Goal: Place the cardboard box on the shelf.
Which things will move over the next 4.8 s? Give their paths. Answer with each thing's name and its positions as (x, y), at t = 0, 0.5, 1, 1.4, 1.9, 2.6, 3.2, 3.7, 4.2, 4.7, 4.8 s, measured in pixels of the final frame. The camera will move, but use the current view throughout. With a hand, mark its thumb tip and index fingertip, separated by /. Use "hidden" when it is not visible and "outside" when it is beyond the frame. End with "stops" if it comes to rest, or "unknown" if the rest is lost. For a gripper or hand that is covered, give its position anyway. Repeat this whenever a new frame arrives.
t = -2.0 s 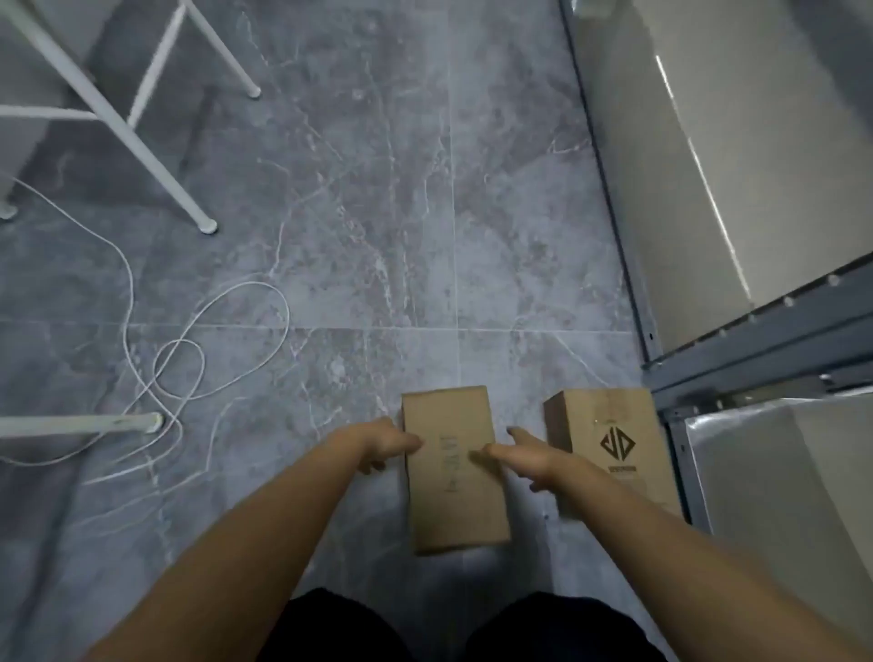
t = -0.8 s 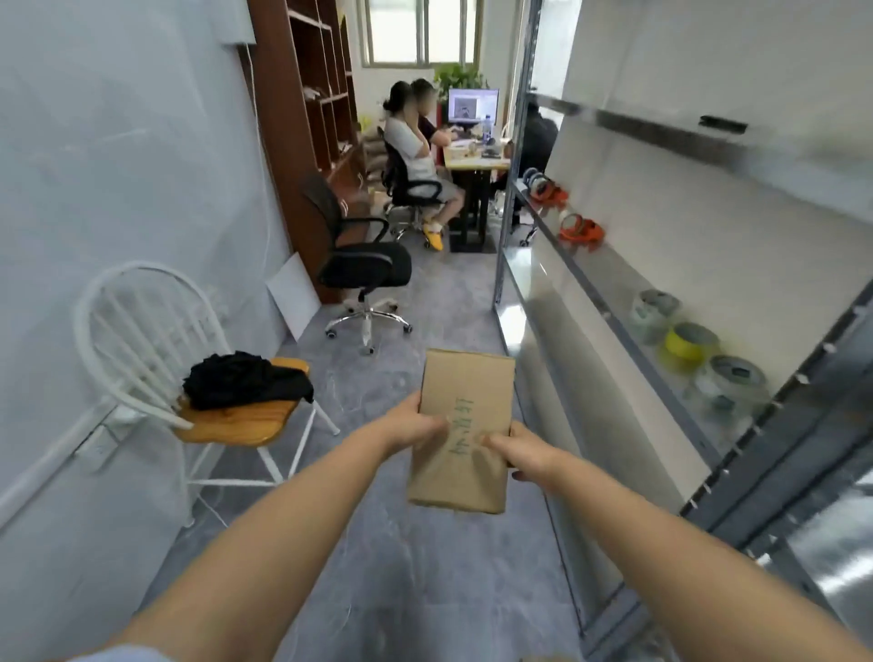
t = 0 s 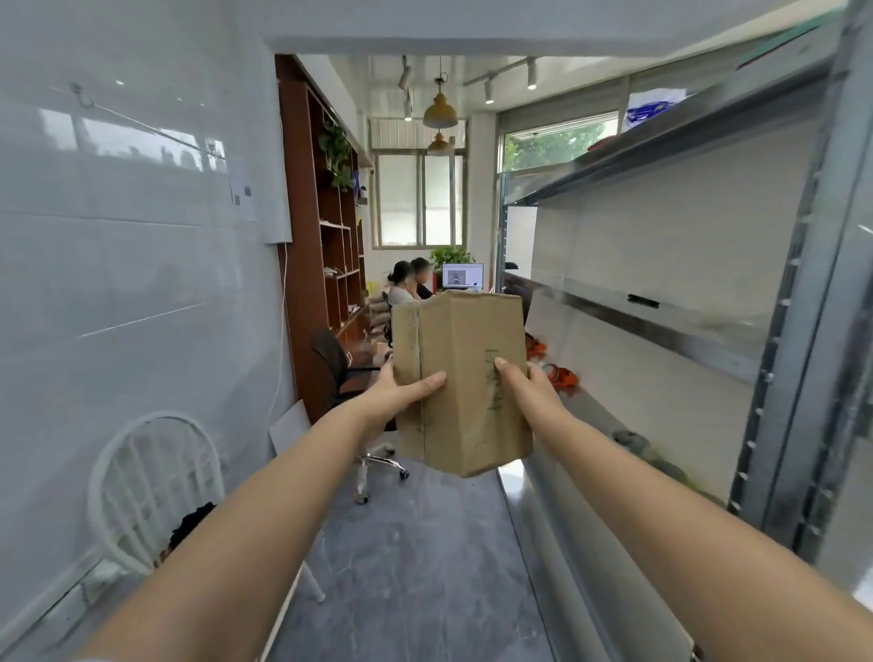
cardboard box with pink 泰安 note: (461, 382) (454, 361) (458, 354) (481, 367) (531, 388) (780, 542) hidden hidden hidden hidden hidden
left hand: (442, 374)/(403, 361) (392, 333)/(413, 354) (380, 341)/(414, 362) (437, 352)/(470, 367) (479, 346)/(521, 373) (676, 424)/(783, 504) unknown
right hand: (494, 358)/(504, 360) (487, 343)/(485, 339) (517, 358)/(493, 360) (515, 377)/(508, 377) (592, 372)/(567, 390) outside/(832, 527) unknown

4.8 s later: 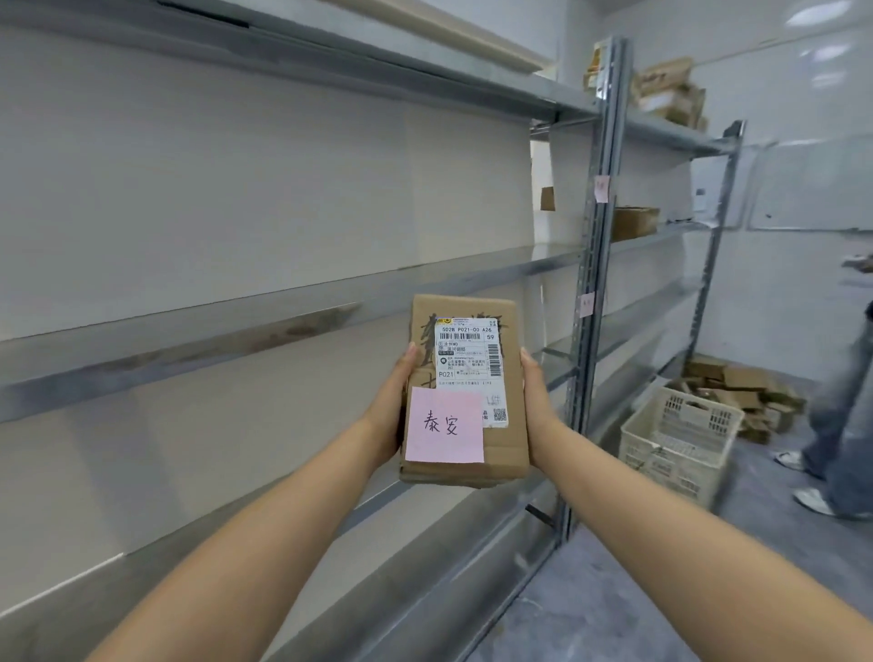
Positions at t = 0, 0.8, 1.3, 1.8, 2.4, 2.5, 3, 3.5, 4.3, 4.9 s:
cardboard box with pink 泰安 note: (465, 389) (628, 379) (725, 360) (705, 333) (641, 309) (632, 311) (580, 333) (539, 341) (521, 343) (529, 347)
left hand: (417, 348)/(456, 364) (592, 338)/(629, 358) (697, 324)/(732, 343) (683, 302)/(709, 317) (629, 286)/(645, 296) (622, 289)/(636, 298) (577, 311)/(588, 319) (545, 315)/(528, 333) (531, 327)/(498, 334) (528, 337)/(534, 334)
right hand: (516, 351)/(478, 373) (685, 346)/(646, 360) (777, 333)/(751, 344) (742, 311)/(720, 318) (666, 289)/(660, 299) (658, 293)/(655, 301) (604, 305)/(602, 317) (582, 325)/(568, 336) (559, 329)/(546, 339) (561, 322)/(553, 332)

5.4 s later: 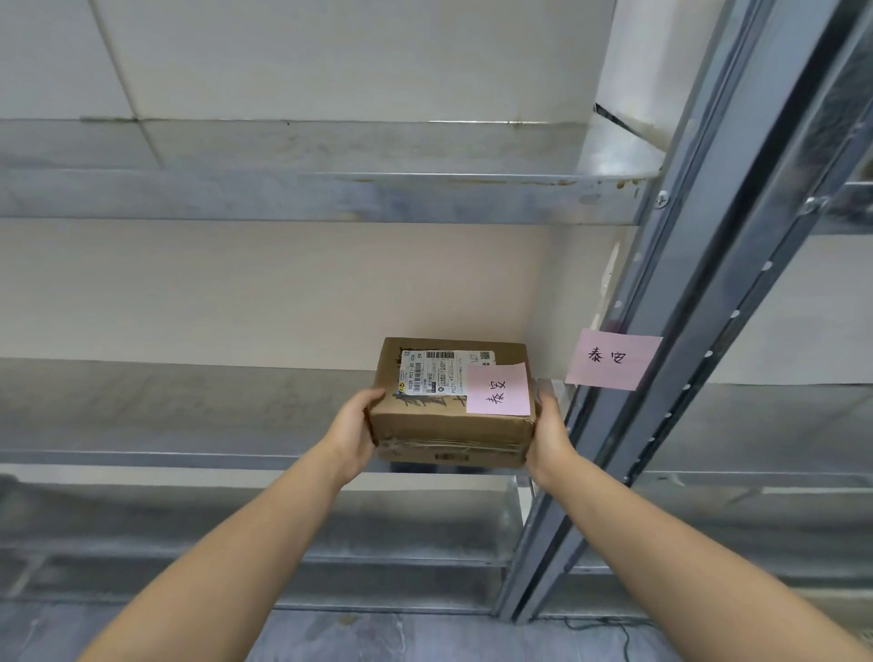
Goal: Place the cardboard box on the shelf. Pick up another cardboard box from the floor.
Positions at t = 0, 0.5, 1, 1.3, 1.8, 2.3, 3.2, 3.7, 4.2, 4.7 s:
left hand: (384, 392)/(404, 391) (388, 388)/(403, 387) (314, 367)/(307, 362) (189, 439)/(185, 427) outside outside outside outside outside outside
right hand: (543, 383)/(497, 394) (541, 383)/(505, 394) (447, 345)/(444, 320) (343, 386)/(337, 359) outside outside outside outside outside outside

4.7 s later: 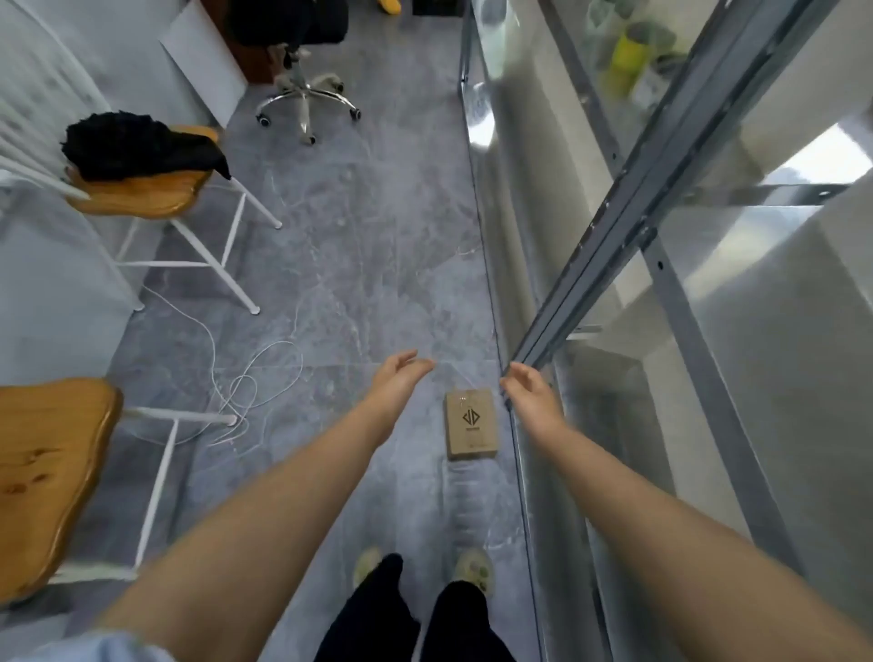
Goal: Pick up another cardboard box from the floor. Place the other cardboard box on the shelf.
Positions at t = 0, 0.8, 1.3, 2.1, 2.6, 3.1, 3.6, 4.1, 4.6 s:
cardboard box with diamond logo and 7786 label: (471, 423) (472, 424) (471, 416) (421, 222) outside outside outside outside outside
left hand: (432, 357)/(417, 351) (447, 413)/(433, 408) (454, 416)/(448, 408) (348, 215)/(348, 210) outside outside outside outside outside
right hand: (503, 377)/(510, 363) (478, 425)/(491, 412) (476, 436)/(483, 428) (428, 261)/(446, 238) (382, 35)/outside outside outside outside outside

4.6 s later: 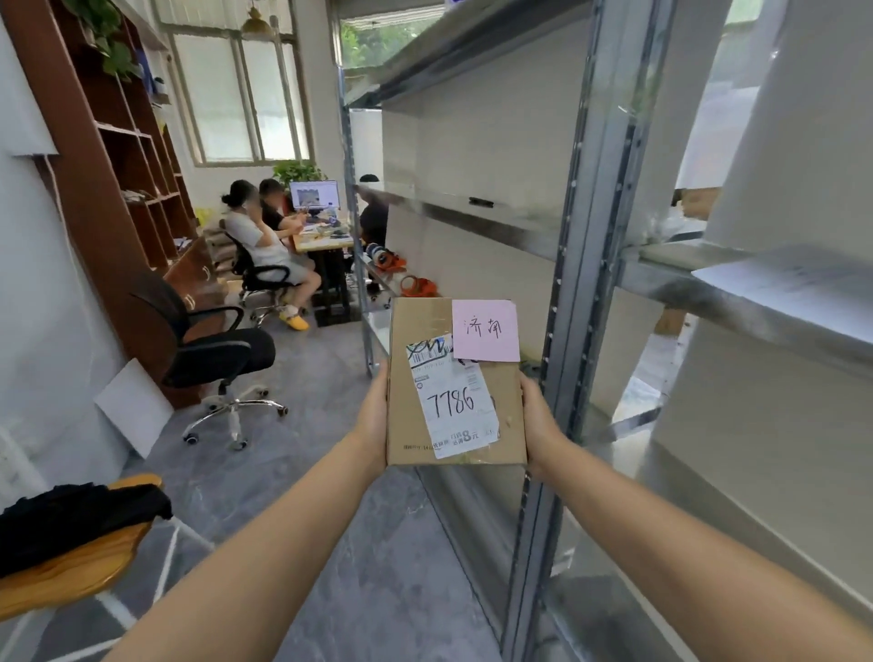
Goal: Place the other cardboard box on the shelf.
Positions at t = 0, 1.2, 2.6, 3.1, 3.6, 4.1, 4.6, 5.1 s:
cardboard box with diamond logo and 7786 label: (456, 382) outside hidden hidden hidden hidden hidden hidden
left hand: (391, 357)/(440, 366) outside unknown

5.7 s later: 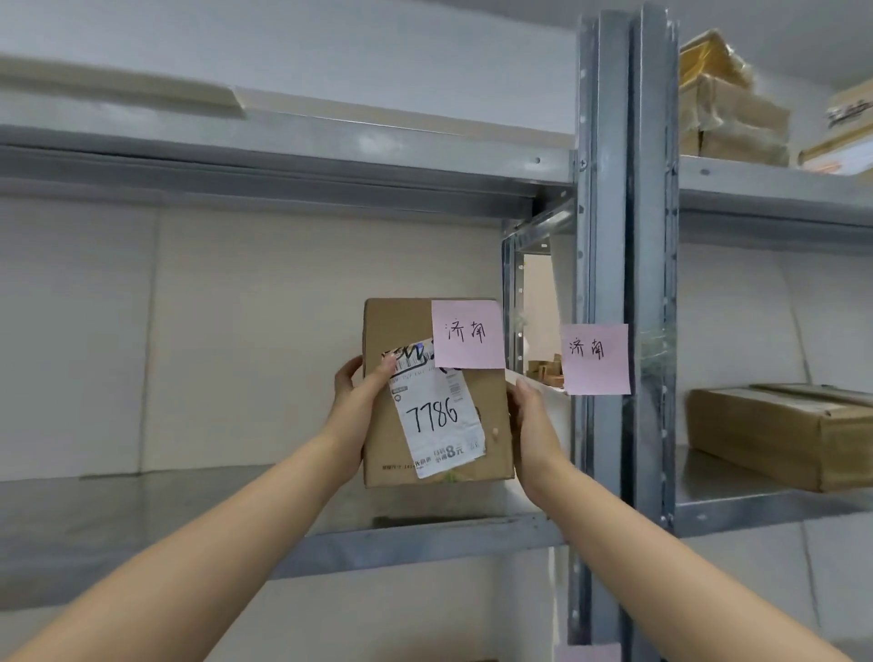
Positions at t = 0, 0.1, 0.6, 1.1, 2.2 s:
cardboard box with diamond logo and 7786 label: (436, 392) (432, 383) (418, 381) (432, 444) (429, 457)
left hand: (393, 360)/(371, 362) (385, 356)/(369, 361) (379, 360)/(310, 367) (382, 408)/(381, 412) (371, 415)/(380, 423)
right hand: (509, 375)/(473, 385) (512, 382)/(500, 377) (462, 411)/(475, 385) (494, 398)/(468, 420) (504, 408)/(487, 408)

